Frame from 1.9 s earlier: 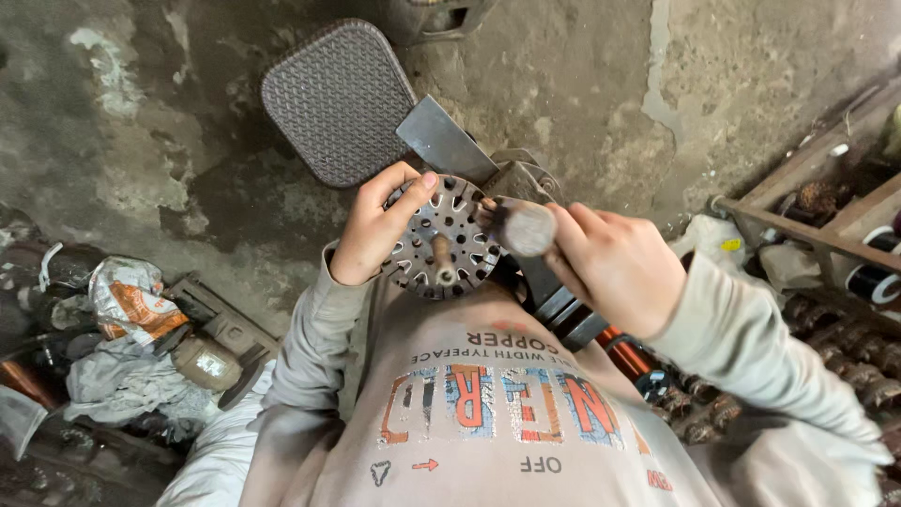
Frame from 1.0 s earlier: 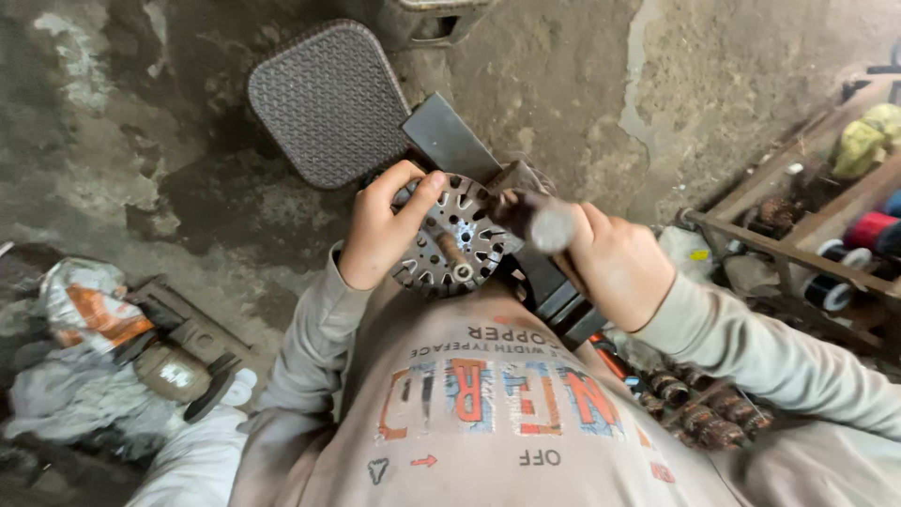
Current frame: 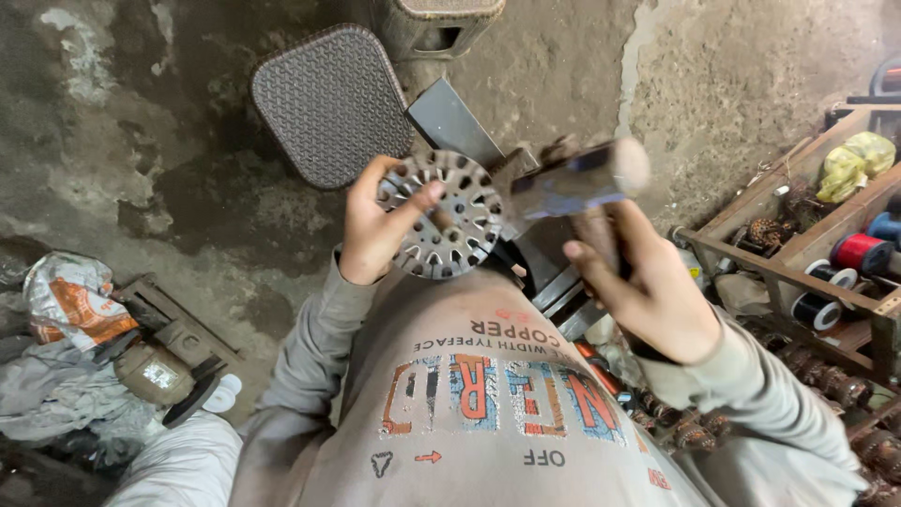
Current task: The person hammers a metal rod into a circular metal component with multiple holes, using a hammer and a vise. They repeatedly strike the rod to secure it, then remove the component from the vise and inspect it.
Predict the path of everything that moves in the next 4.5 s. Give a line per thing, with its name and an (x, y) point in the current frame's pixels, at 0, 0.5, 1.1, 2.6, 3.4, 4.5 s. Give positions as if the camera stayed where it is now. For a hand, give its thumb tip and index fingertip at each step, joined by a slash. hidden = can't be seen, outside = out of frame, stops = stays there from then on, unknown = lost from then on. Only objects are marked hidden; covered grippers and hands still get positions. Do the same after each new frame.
round slotted metal stator with shaft: (439, 214) (489, 184) (495, 195) (492, 202) (467, 203) (398, 261)
hammer with wooden handle: (591, 223) (594, 234) (583, 238) (595, 243) (600, 237) (544, 227)
left hand: (439, 188)/(418, 176) (487, 165)/(465, 156) (493, 174)/(472, 159) (494, 178)/(470, 161) (458, 173)/(468, 166) (375, 232)/(419, 213)
right hand: (579, 256)/(593, 212) (573, 251)/(590, 221) (560, 251)/(567, 241) (581, 244)/(578, 239) (582, 252)/(577, 252) (523, 239)/(526, 231)

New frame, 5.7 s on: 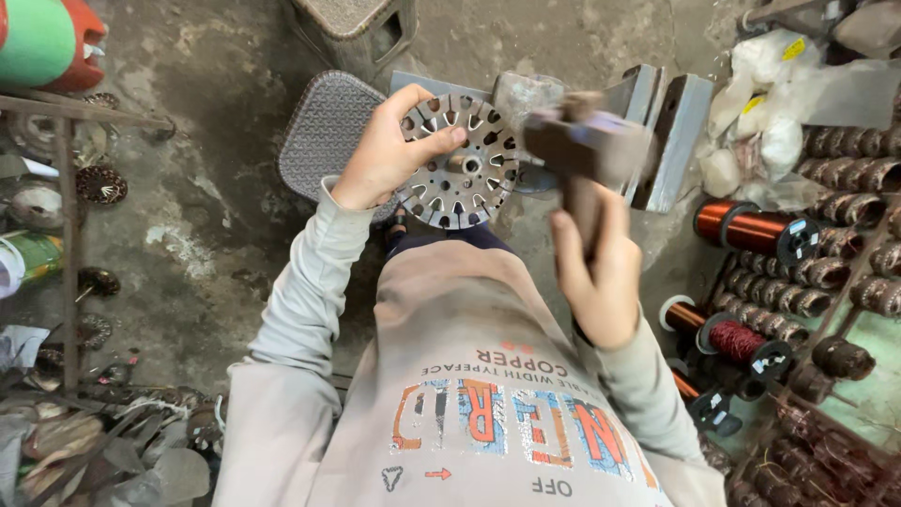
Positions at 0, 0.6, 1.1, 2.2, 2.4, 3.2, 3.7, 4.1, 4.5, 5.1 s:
hammer with wooden handle: (580, 194) (569, 163) (568, 167) (561, 168) (663, 140) (585, 185) (590, 184) (569, 185) (653, 163) (704, 170)
left hand: (461, 135)/(447, 117) (464, 129)/(446, 109) (465, 121)/(446, 103) (474, 135)/(451, 112) (470, 135)/(446, 116) (470, 138)/(450, 116) (468, 135)/(448, 115) (440, 133)/(428, 108) (453, 129)/(439, 112) (459, 118)/(442, 100)
right hand: (563, 211)/(584, 186) (556, 187)/(567, 174) (545, 186)/(568, 157) (550, 202)/(565, 179) (642, 197)/(645, 188) (588, 200)/(603, 179) (579, 212)/(597, 196) (556, 207)/(555, 209) (620, 203)/(620, 208) (660, 208)/(665, 198)

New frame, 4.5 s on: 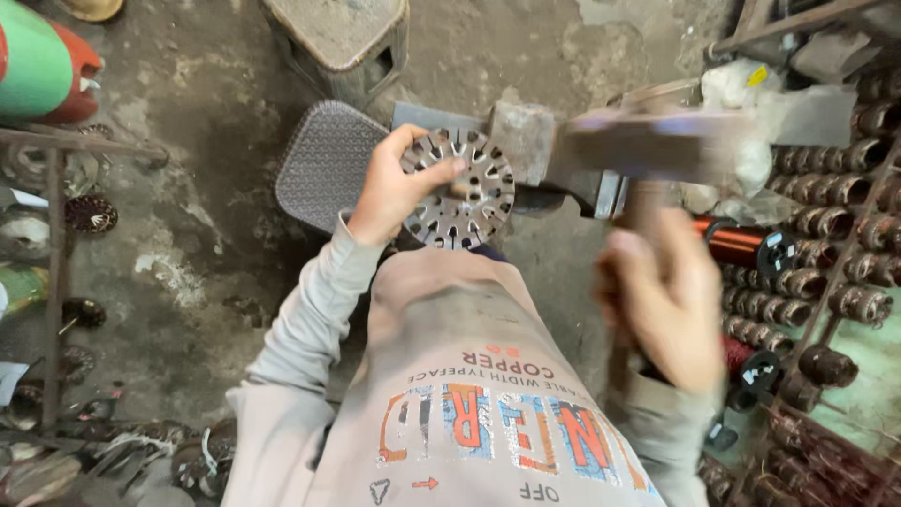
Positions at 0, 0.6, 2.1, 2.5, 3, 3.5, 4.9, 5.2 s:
round slotted metal stator with shaft: (455, 187) (454, 186) (453, 193) (458, 196) (460, 188) (447, 242) (400, 204) (398, 200)
hammer with wooden handle: (648, 204) (695, 211) (578, 213) (790, 231) (567, 188) (584, 171) (560, 147) (563, 146)
left hand: (457, 167)/(443, 151) (464, 158)/(446, 141) (468, 172)/(452, 146) (471, 173)/(451, 149) (451, 169)/(439, 134) (419, 197)/(435, 186) (372, 214)/(385, 198) (370, 212)/(380, 200)
right hand: (619, 241)/(619, 244) (657, 246)/(661, 235) (599, 230)/(604, 220) (680, 251)/(699, 225) (550, 215)/(560, 209) (563, 192)/(570, 199) (542, 164)/(551, 171) (544, 166)/(554, 175)

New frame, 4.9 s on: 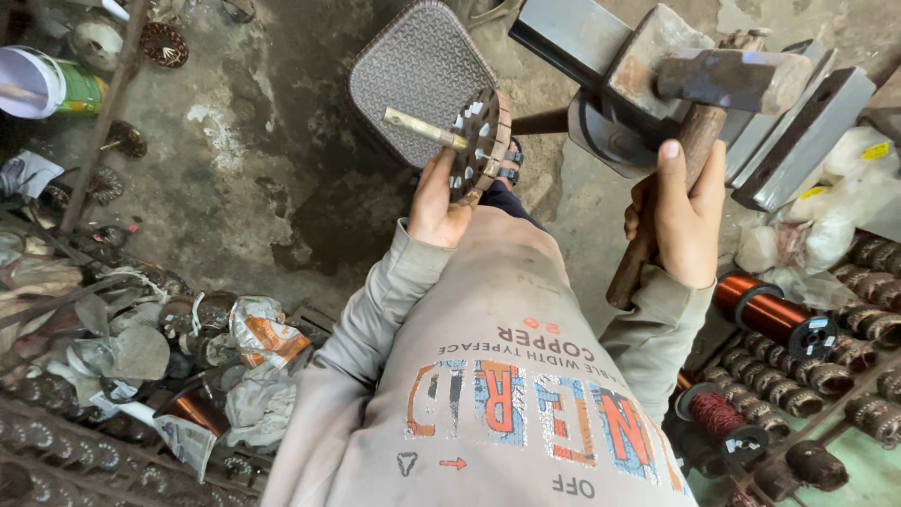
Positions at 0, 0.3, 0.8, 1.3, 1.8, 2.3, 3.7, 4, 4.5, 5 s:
round slotted metal stator with shaft: (480, 146) (479, 142) (524, 109) (534, 126) (545, 123) (552, 125) (564, 122) (567, 110) (562, 119) (547, 112)
hammer with wooden handle: (700, 130) (703, 130) (687, 148) (662, 165) (667, 166) (691, 203) hidden (689, 169) (649, 188) (731, 182)
left hand: (449, 147)/(468, 134) (447, 144)/(461, 135) (508, 148)/(491, 86) (524, 119)/(496, 67) (536, 115)/(514, 64) (544, 109)/(520, 58) (554, 112)/(534, 59) (555, 112)/(531, 57) (551, 108)/(524, 58) (533, 109)/(499, 70)
right hand: (672, 142)/(674, 155) (673, 145)/(675, 160) (656, 165)/(661, 176) (638, 175)/(636, 181) (647, 181)/(653, 182) (649, 199)/(663, 191) (869, 257)/(843, 281) (674, 174)/(678, 194) (642, 194)/(665, 177) (699, 176)/(712, 173)

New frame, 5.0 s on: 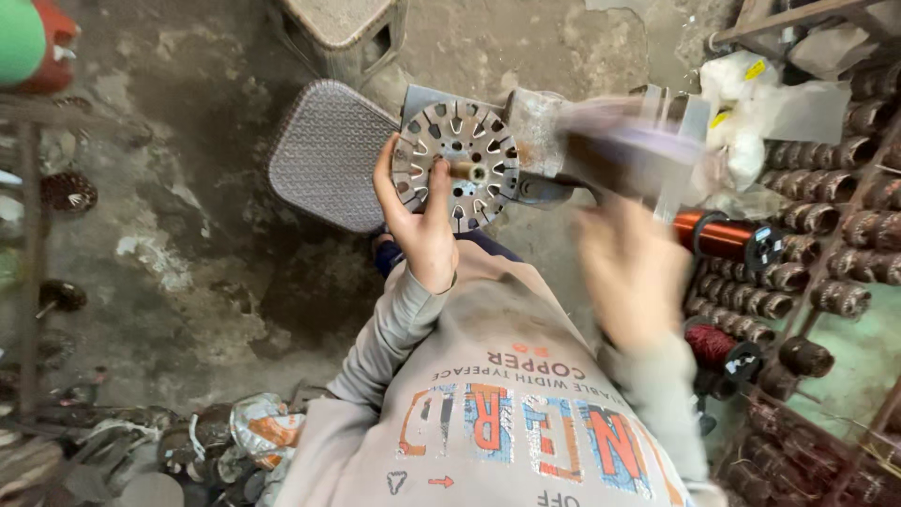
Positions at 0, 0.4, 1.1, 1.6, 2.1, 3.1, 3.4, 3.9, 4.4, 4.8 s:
round slotted metal stator with shaft: (455, 166) (461, 168) (411, 191) (379, 234) (370, 220) (291, 386) (246, 421) (175, 470) outside (51, 497)
hammer with wooden handle: (622, 204) (834, 253) (643, 142) (662, 105) (612, 33) outside (535, 59) (273, 252) (214, 297) outside
left hand: (440, 168)/(399, 141) (448, 164)/(404, 131) (380, 170)/(415, 190) (365, 216)/(390, 176) (321, 233)/(333, 202) (279, 427)/(269, 411) (232, 463)/(229, 448) (157, 501)/(156, 484) outside (38, 488)/(57, 468)
right hand: (594, 206)/(605, 198) (686, 246)/(706, 241) (612, 171)/(614, 185) (636, 143)/(637, 147) (593, 95)/(577, 119) outside (447, 116)/(455, 108) (192, 352)/(222, 349) (148, 353)/(177, 344) (45, 506)/(40, 494)

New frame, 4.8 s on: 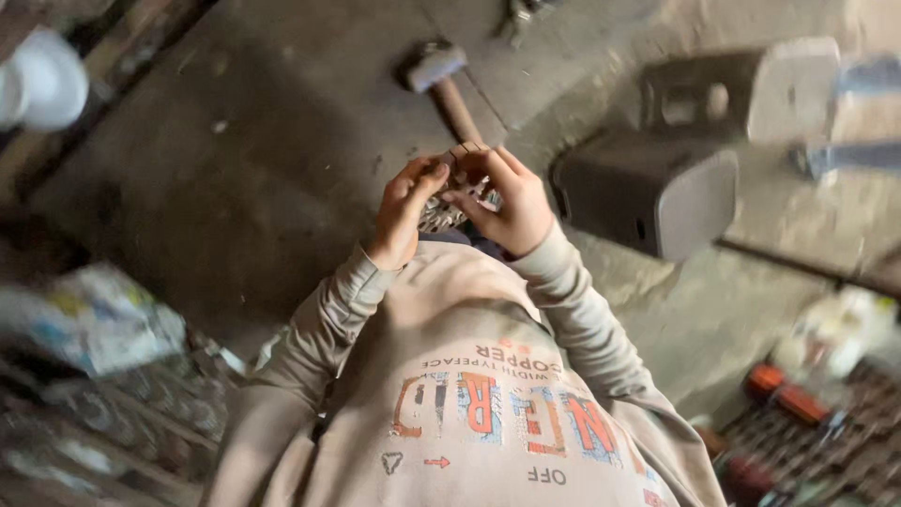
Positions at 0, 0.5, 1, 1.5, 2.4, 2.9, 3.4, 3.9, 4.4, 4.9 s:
round slotted metal stator with shaft: (453, 190) (556, 198) (687, 181) (801, 178) (900, 289) (888, 294) (883, 296) outside outside outside
small white insulation paper piece: hidden hidden hidden hidden outside outside (900, 311) outside outside outside
left hand: (436, 176)/(449, 170) (554, 155)/(547, 170) (706, 156)/(678, 166) (815, 161)/(785, 157) outside/(884, 278) (885, 284)/(863, 290) (884, 287)/(860, 288) outside outside outside
right hand: (468, 191)/(477, 169) (593, 207)/(596, 203) (714, 178)/(721, 181) (835, 191)/(832, 199) outside outside (900, 302)/outside outside outside outside

